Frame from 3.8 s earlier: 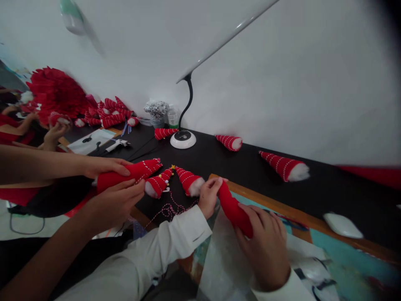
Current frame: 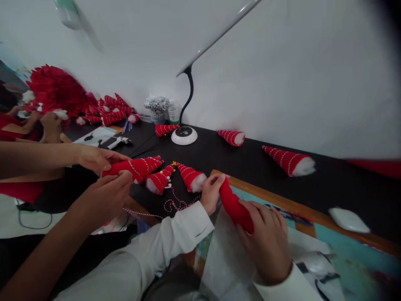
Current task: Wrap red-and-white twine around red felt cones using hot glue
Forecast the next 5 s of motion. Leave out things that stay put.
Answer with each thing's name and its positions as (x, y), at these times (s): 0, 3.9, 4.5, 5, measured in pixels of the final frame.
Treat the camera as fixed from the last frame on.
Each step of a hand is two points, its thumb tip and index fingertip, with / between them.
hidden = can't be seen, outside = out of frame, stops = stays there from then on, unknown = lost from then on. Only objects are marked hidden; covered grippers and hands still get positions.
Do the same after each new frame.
plain red felt cone: (236, 207) (255, 215) (257, 218) (257, 218)
left hand: (226, 174)/(227, 177) (126, 131)/(125, 123) (124, 134)/(132, 141) (122, 133)/(115, 149)
right hand: (242, 216)/(239, 201) (247, 218)/(253, 202) (251, 222)/(255, 203) (250, 223)/(253, 203)

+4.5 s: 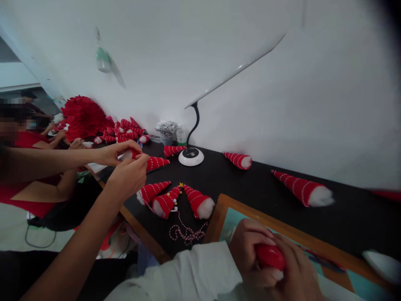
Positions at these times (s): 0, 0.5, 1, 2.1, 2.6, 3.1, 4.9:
plain red felt cone: (269, 256) (269, 256) (269, 256) (275, 250) outside outside outside
left hand: (139, 159)/(145, 165) (137, 158)/(130, 172) (127, 145)/(132, 142) unknown
right hand: (265, 261)/(267, 236) (265, 262)/(266, 237) (263, 263)/(265, 237) (263, 251)/(264, 237) outside outside unknown

